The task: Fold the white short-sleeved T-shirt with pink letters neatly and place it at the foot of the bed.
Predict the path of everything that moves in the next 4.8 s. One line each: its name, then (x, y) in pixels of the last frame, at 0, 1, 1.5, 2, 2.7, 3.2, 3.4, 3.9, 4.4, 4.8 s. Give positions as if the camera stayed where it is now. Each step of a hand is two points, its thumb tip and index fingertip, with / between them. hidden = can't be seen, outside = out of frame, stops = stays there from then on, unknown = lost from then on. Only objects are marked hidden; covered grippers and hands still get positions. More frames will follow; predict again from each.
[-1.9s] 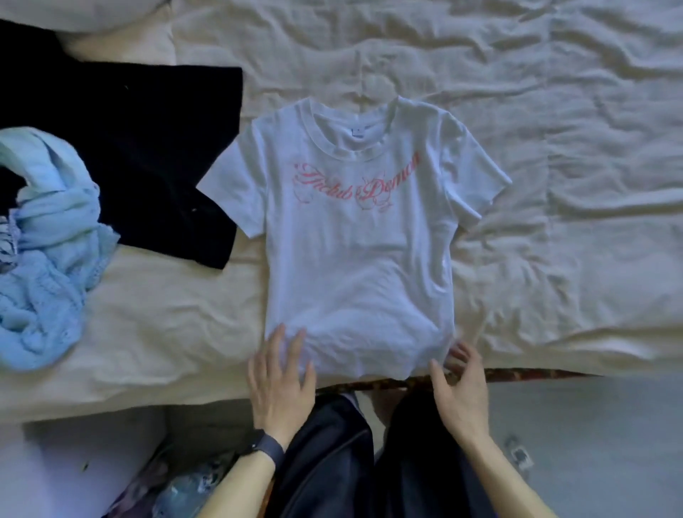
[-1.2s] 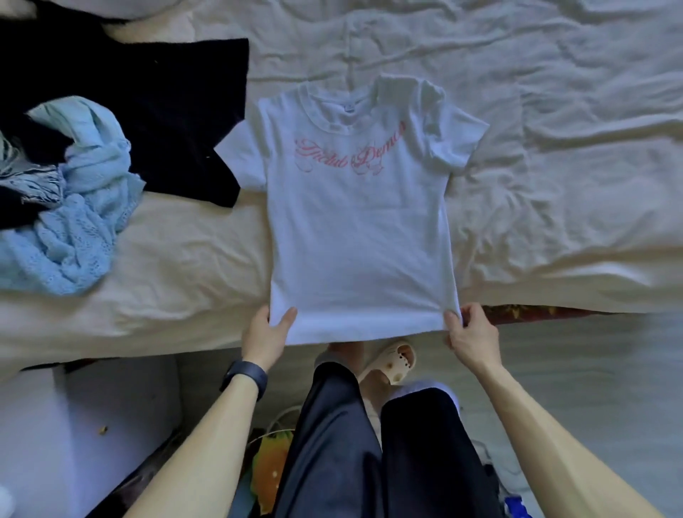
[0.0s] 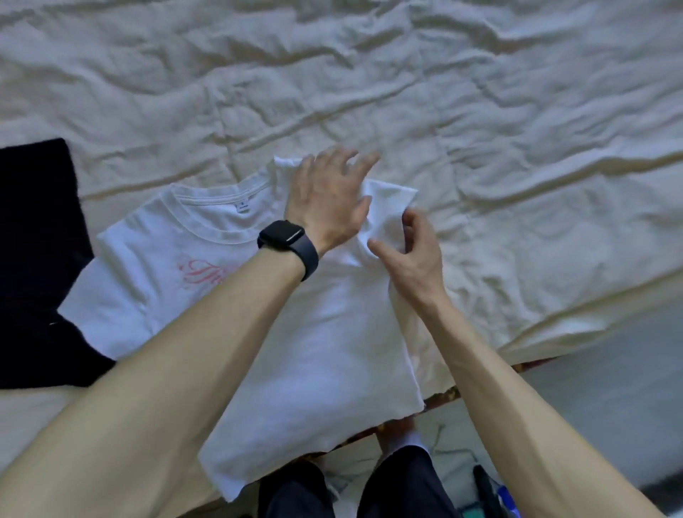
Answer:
white T-shirt with pink letters: (299, 320) (337, 297) (336, 304) (286, 322) (284, 325) (284, 326) (289, 323) (277, 322) stops
left hand: (366, 199)/(368, 159) (425, 178)/(416, 177) (423, 171)/(423, 173) (284, 259)/(300, 251) (336, 184)/(327, 199) (339, 203)/(323, 188) (344, 178)/(326, 196) (324, 232)/(304, 207) (366, 277)/(311, 242) (318, 331)/(271, 291)
right hand: (372, 239)/(390, 223) (402, 242)/(417, 260) (414, 248)/(416, 262) (355, 319)/(353, 305) (379, 276)/(375, 281) (347, 279)/(353, 299) (362, 273)/(362, 293) (351, 281)/(358, 304) (321, 227)/(317, 186) (333, 267)/(318, 228)

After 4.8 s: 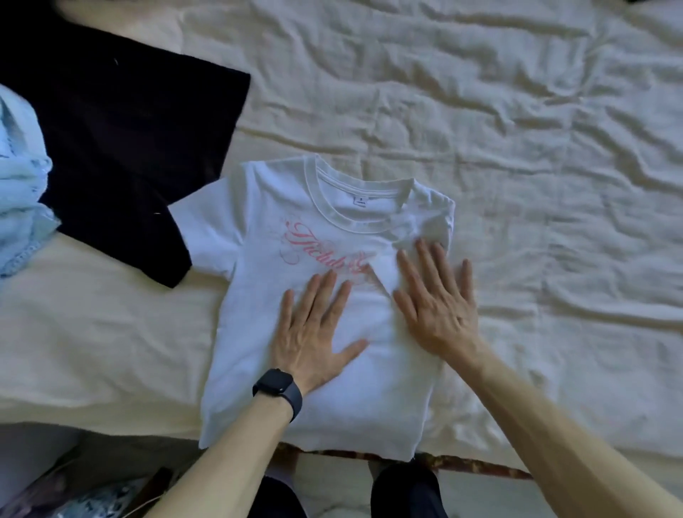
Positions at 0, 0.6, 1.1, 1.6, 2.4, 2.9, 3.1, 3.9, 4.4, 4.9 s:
white T-shirt with pink letters: (331, 310) (282, 328) (285, 316) (336, 326) (325, 317) (335, 309) (335, 309) (335, 309) (336, 316) (325, 403)
left hand: (361, 338)/(339, 282) (219, 248)/(206, 257) (188, 238)/(178, 256) (241, 300)/(257, 309) (216, 272)/(223, 269) (247, 261)/(233, 231) (299, 244)/(298, 196) (254, 379)/(250, 334) (213, 431)/(200, 456) outside
right hand: (402, 289)/(407, 250) (230, 201)/(223, 171) (236, 189)/(235, 174) (325, 246)/(305, 240) (254, 188)/(274, 203) (290, 207)/(305, 188) (343, 262)/(364, 238) (393, 403)/(438, 396) (397, 464)/(396, 465) outside

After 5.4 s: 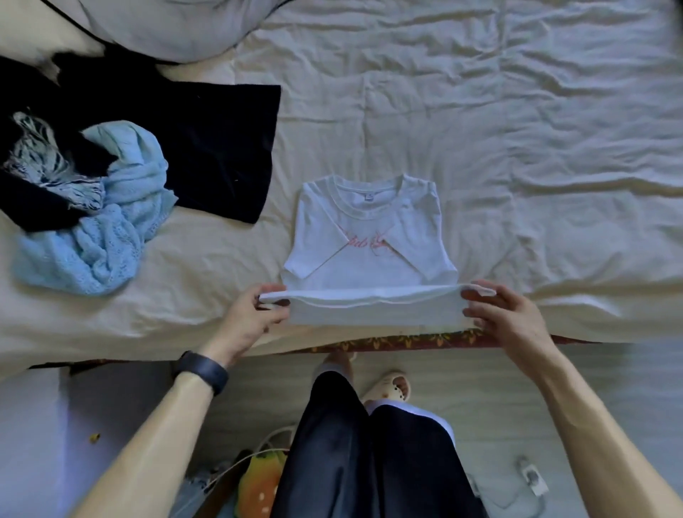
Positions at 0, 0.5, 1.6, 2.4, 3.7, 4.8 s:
white T-shirt with pink letters: (370, 256) (370, 244) (368, 230) (366, 227) (376, 216) (326, 227)
left hand: (286, 310)/(286, 292) (296, 185)/(292, 200) (302, 256)/(291, 271) (344, 231)/(343, 206) (418, 237)/(417, 236) (296, 264)/(296, 264)
right hand: (473, 307)/(470, 289) (448, 193)/(448, 201) (443, 261)/(443, 274) (366, 228)/(374, 204) (485, 234)/(488, 223) (313, 192)/(318, 197)

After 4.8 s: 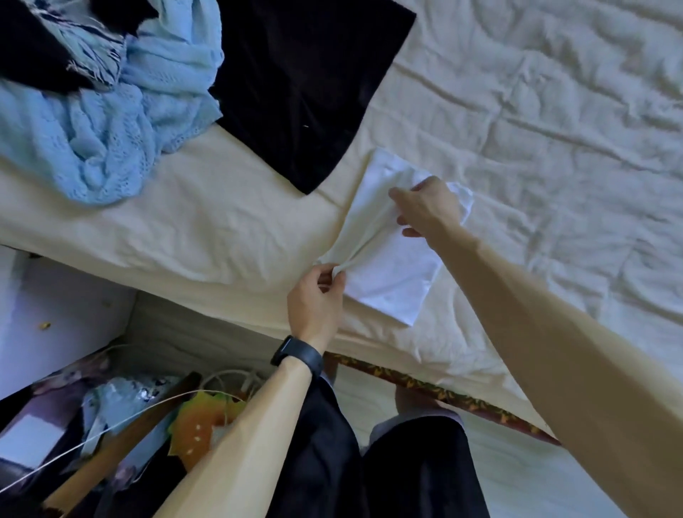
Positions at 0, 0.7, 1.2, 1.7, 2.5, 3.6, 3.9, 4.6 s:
white T-shirt with pink letters: (393, 244) (381, 240) (394, 242) (426, 281) (566, 387) hidden hidden hidden
left hand: (339, 272)/(337, 268) (323, 266)/(314, 261) (413, 211)/(417, 167) (457, 226)/(446, 221) (562, 343)/(577, 310) unknown
right hand: (399, 195)/(403, 205) (361, 170)/(358, 174) (393, 300)/(392, 311) (470, 339)/(465, 345) (613, 457)/(625, 451) unknown

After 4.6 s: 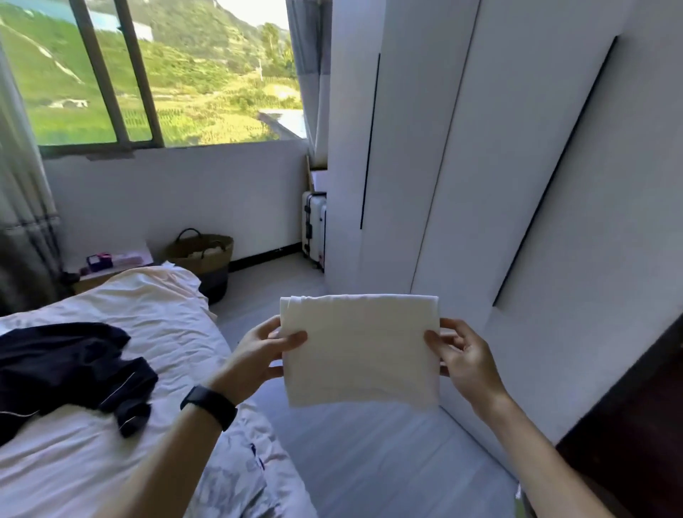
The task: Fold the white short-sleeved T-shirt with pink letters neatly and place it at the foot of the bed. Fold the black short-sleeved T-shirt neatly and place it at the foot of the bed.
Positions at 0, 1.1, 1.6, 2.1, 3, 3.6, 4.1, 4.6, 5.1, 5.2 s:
white T-shirt with pink letters: (361, 350) (283, 411) (228, 458) (223, 470) (217, 476) stops
left hand: (305, 336)/(307, 319) (271, 450)/(263, 465) (227, 497)/outside (220, 511)/outside (223, 479)/(199, 502) (218, 512)/outside outside unknown
right hand: (428, 333)/(427, 324) (275, 369)/(270, 369) (204, 421)/(198, 423) (197, 438)/(192, 440) (206, 468)/(187, 478) (202, 396)/(182, 403) (231, 340)/(199, 337) outside unknown

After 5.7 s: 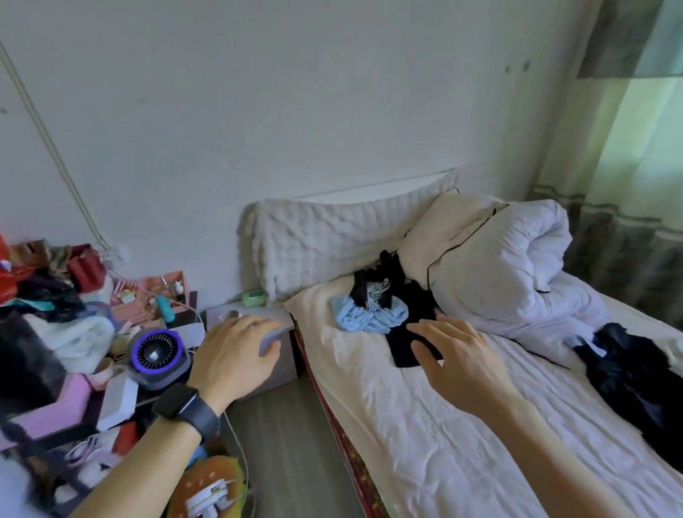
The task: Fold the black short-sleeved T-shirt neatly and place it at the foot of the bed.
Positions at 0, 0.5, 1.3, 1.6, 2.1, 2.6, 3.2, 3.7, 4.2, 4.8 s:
black T-shirt with pale print: (376, 286) (376, 286) (376, 286) (376, 286) (386, 265) (426, 261) (505, 313) (525, 303) (494, 286) (501, 287)
left hand: (277, 339)/(281, 324) (313, 280)/(319, 276) (344, 310)/(351, 310) (359, 301)/(369, 296) (389, 236)/(390, 239) (452, 202)/(451, 209) (510, 265)/(497, 253) (531, 234)/(526, 234) (524, 217)/(524, 213) (509, 238)/(527, 224)
right hand: (420, 344)/(412, 328) (380, 292)/(383, 289) (374, 332)/(377, 337) (378, 338)/(392, 339) (382, 277)/(395, 289) (429, 214)/(450, 211) (538, 237)/(530, 237) (601, 256)/(599, 254) (563, 266)/(575, 263) (564, 261)/(563, 260)

